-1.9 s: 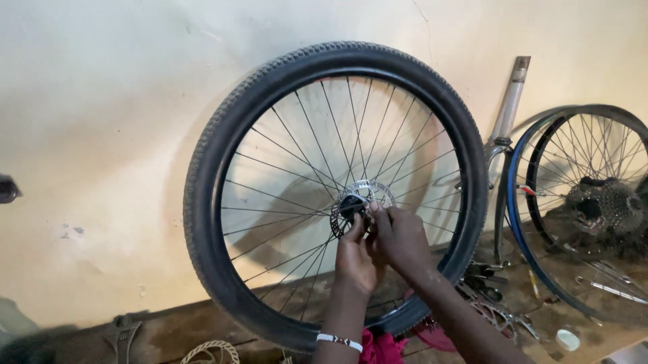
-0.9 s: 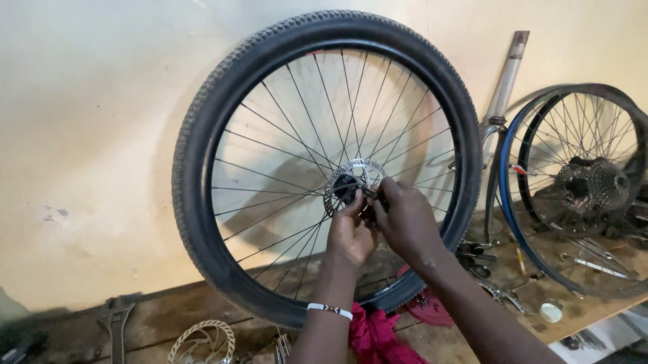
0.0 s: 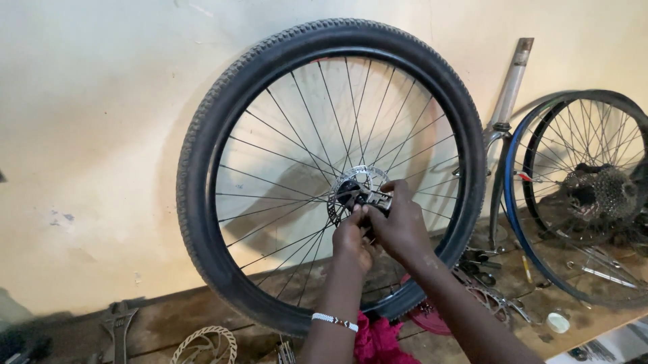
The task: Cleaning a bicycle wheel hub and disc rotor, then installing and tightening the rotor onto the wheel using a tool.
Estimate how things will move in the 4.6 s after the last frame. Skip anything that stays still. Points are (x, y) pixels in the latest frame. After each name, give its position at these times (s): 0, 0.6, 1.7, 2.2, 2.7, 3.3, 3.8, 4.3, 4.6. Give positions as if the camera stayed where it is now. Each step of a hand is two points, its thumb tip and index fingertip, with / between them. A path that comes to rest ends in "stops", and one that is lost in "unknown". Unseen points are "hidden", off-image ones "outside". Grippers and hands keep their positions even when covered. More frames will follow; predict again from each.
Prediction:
folding multi-tool: (378, 201) (371, 207) (421, 257) (471, 317) (459, 332) (463, 328) (475, 307) (453, 271) (434, 259)
small rotor bolt: hidden hidden hidden hidden hidden hidden hidden (418, 263) (406, 250)
left hand: (357, 204)/(367, 209) (353, 213)/(361, 221) (362, 250)/(380, 262) (426, 313)/(433, 309) (438, 319)/(438, 315) (441, 320)/(442, 313) (435, 290)/(441, 302) (417, 266)/(416, 264) (403, 249)/(406, 247)
right hand: (362, 210)/(379, 197) (360, 211)/(373, 201) (420, 240)/(415, 244) (465, 301)/(467, 307) (454, 314)/(448, 311) (461, 317)/(454, 314) (457, 297)/(450, 294) (432, 265)/(425, 257) (423, 232)/(419, 241)

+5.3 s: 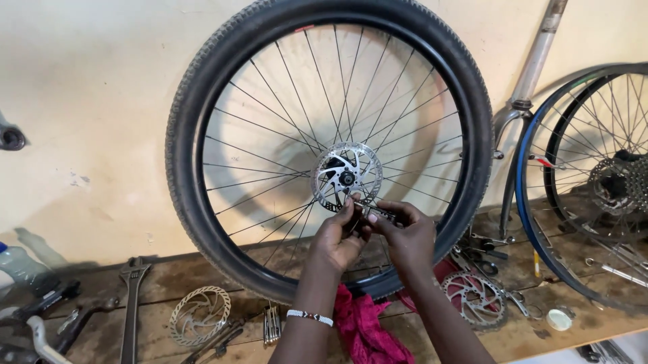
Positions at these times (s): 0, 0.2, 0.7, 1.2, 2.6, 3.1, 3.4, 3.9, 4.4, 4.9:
folding multi-tool: (377, 212) (377, 210) (369, 206) (362, 203) (348, 202) (347, 202) (351, 197) (346, 207) (336, 199) (347, 204)
small rotor bolt: (350, 197) (349, 195) (346, 189) (343, 186) (340, 184) (338, 186) (335, 185) (335, 185) hidden hidden
left hand: (351, 201)/(357, 197) (350, 200)/(358, 197) (350, 195)/(358, 192) (348, 189)/(353, 187) (340, 196)/(353, 194) (340, 203)/(353, 205) (346, 198)/(350, 209) (335, 194)/(355, 201) (330, 182)/(352, 195) (347, 188)/(358, 205)
right hand: (373, 217)/(381, 202) (371, 215)/(380, 200) (362, 209)/(367, 199) (355, 203)/(360, 194) (347, 191)/(354, 200) (344, 194)/(342, 207) (360, 194)/(349, 215) (353, 203)/(343, 209) (336, 195)/(345, 197) (346, 203)/(357, 205)

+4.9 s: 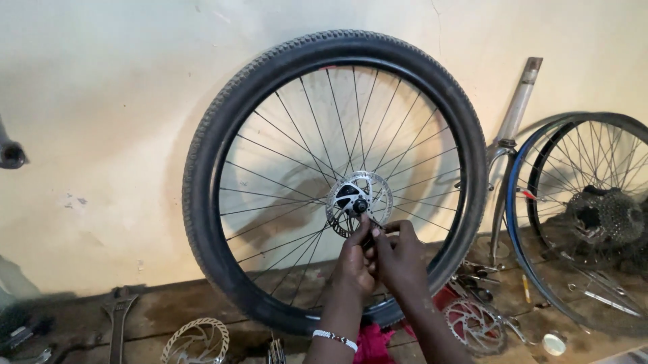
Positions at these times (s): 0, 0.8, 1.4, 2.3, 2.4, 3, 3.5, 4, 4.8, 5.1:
left hand: (369, 215)/(379, 231) (354, 215)/(373, 231) (368, 215)/(376, 232) (364, 216)/(376, 234) (365, 216)/(375, 230) (360, 206)/(369, 232) (361, 219)/(377, 218) (362, 225)/(373, 232) (366, 216)/(369, 234) (367, 218)/(374, 220)
right hand: (374, 229)/(382, 232) (372, 223)/(375, 227) (374, 234)/(374, 238) (388, 223)/(378, 235) (382, 220)/(382, 230) (371, 215)/(370, 228) (387, 222)/(375, 222) (365, 225)/(356, 243) (373, 219)/(373, 236) (368, 221)/(364, 239)

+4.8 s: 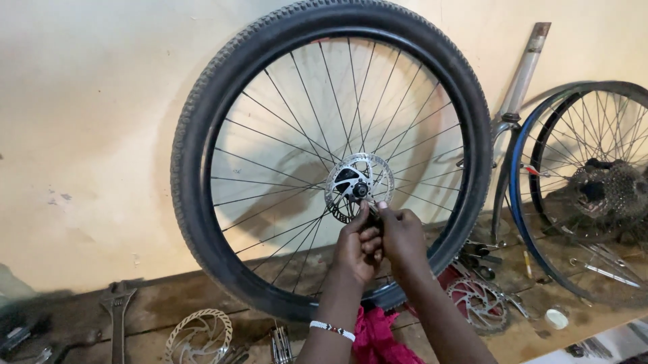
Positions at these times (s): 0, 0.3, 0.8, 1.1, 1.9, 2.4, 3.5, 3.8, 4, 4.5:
left hand: (369, 204)/(373, 223) (370, 205)/(377, 208) (361, 203)/(367, 230) (361, 204)/(368, 229) (369, 199)/(371, 223) (354, 205)/(369, 224) (365, 202)/(374, 222) (368, 200)/(376, 226) (367, 201)/(369, 223) (365, 195)/(375, 219)
right hand: (377, 207)/(377, 224) (372, 209)/(368, 228) (376, 208)/(365, 235) (374, 207)/(374, 225) (392, 211)/(382, 221) (374, 219)/(364, 222) (384, 216)/(378, 220) (389, 218)/(376, 225) (382, 214)/(371, 224) (381, 216)/(370, 224)

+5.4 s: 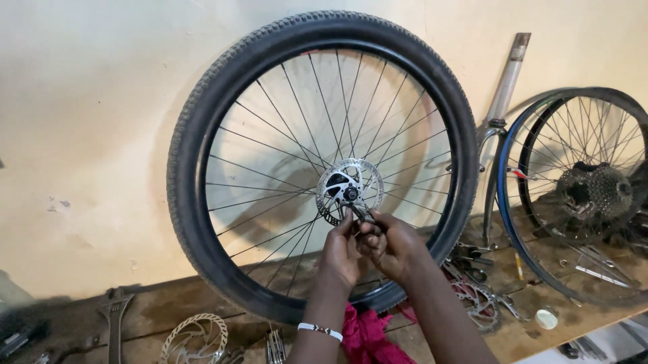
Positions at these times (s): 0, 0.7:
left hand: (354, 207)/(366, 224) (346, 298)/(353, 319)
right hand: (374, 213)/(364, 220) (367, 325)/(371, 313)

